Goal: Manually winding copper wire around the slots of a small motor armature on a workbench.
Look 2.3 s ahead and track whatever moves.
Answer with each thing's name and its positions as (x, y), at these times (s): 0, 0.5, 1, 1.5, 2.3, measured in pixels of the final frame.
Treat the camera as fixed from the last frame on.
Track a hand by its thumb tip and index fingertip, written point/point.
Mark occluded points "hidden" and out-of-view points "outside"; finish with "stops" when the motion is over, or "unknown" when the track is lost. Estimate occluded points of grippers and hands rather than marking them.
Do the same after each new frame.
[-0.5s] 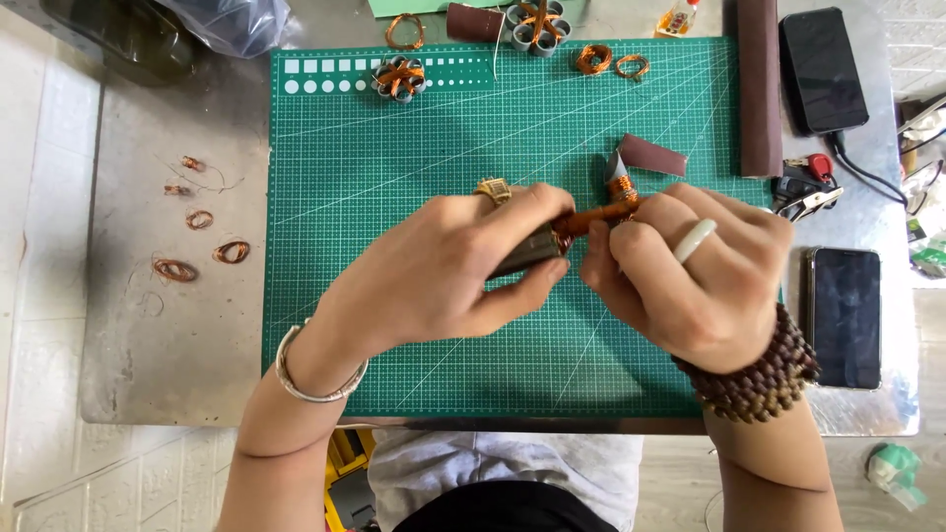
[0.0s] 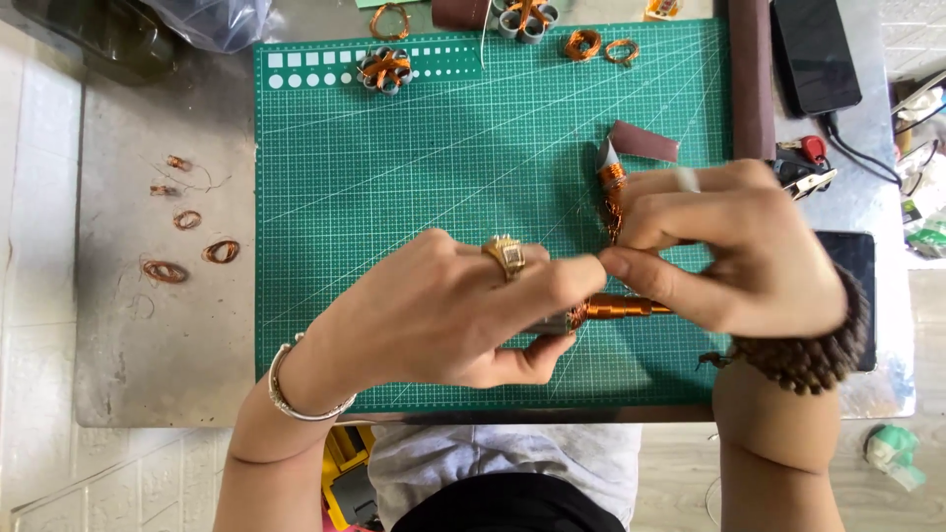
motor armature with copper-wrapped shaft: (573, 315) (532, 239) (532, 183) (552, 199) (559, 209)
left hand: (561, 315)/(573, 281) (538, 283)/(547, 222) (531, 212)/(555, 175) (560, 235)/(578, 193) (570, 249)/(583, 188)
right hand: (605, 255)/(648, 283) (616, 247)/(674, 283) (673, 233)/(680, 246) (614, 205)/(633, 200) (624, 208)/(639, 203)

